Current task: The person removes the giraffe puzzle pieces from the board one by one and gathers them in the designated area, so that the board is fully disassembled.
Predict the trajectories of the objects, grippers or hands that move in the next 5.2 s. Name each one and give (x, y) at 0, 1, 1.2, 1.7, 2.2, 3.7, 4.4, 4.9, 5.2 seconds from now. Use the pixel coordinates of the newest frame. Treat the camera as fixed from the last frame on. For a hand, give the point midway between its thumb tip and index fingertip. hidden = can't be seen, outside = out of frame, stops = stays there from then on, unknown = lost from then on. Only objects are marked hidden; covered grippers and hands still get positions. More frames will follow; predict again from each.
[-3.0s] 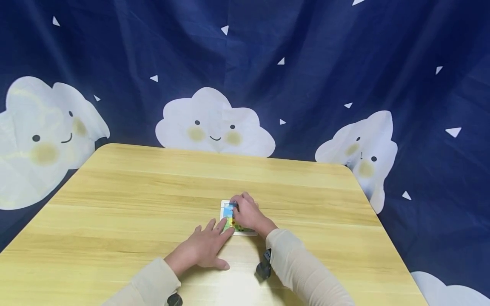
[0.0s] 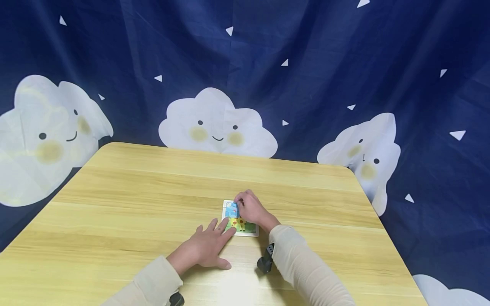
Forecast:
blue puzzle piece with white cloud: (230, 207) (230, 207) (230, 207) (231, 207) (232, 206) (259, 203) (273, 210) stops
right hand: (235, 204) (233, 206) (234, 208) (233, 207) (233, 205) (255, 204) (271, 208) (272, 208) (266, 202)

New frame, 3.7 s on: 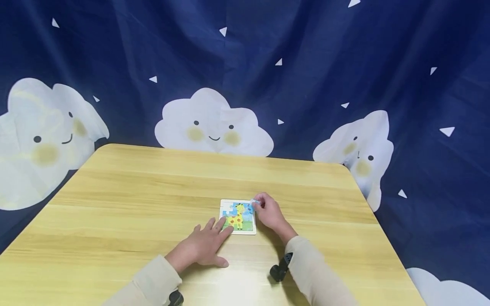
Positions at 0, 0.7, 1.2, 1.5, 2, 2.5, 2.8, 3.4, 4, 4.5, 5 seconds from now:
blue puzzle piece with white cloud: (256, 201) (270, 208) stops
right hand: (252, 203) (268, 206) (268, 206) (262, 201) (237, 206) (231, 210) (230, 210) (230, 212) (230, 210) stops

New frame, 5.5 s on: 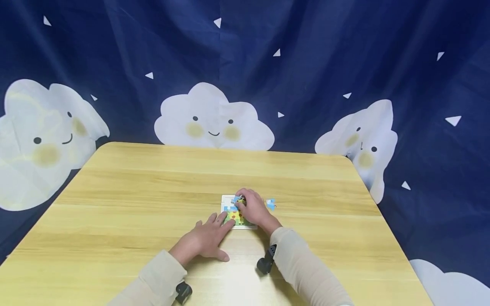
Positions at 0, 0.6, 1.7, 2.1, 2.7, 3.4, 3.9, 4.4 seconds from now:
puzzle piece with giraffe head: (239, 201) (262, 194) (283, 201) stops
right hand: (234, 201) (260, 193) (281, 202) (281, 201) (268, 196) (246, 206) (243, 208) (242, 208)

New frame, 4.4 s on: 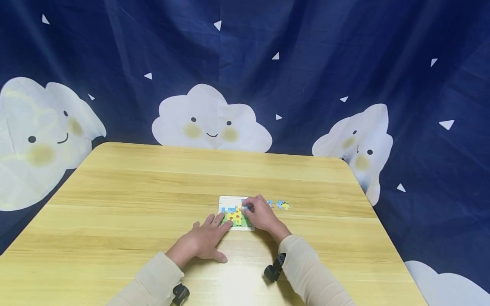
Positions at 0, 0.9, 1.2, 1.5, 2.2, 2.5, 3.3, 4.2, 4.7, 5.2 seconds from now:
blue puzzle piece with red sun: (245, 204) (245, 204) (245, 204) (247, 205) (247, 205) (247, 203) (248, 200) (288, 198) (297, 204) (297, 206)
right hand: (240, 210) (240, 209) (240, 210) (240, 210) (240, 210) (240, 205) (244, 200) (285, 196) (297, 202) (298, 205)

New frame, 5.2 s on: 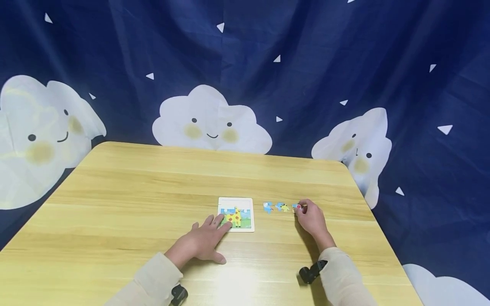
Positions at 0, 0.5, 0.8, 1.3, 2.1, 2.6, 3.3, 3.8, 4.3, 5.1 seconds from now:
blue and green puzzle piece: (225, 212) (225, 212) (225, 212) (225, 212) (225, 212) (226, 213) (227, 211) (226, 211) (234, 209) (260, 216)
right hand: (297, 207) (294, 204) (284, 202) (250, 206) (227, 215) (227, 215) (226, 214) (224, 212) (232, 210) (259, 216)

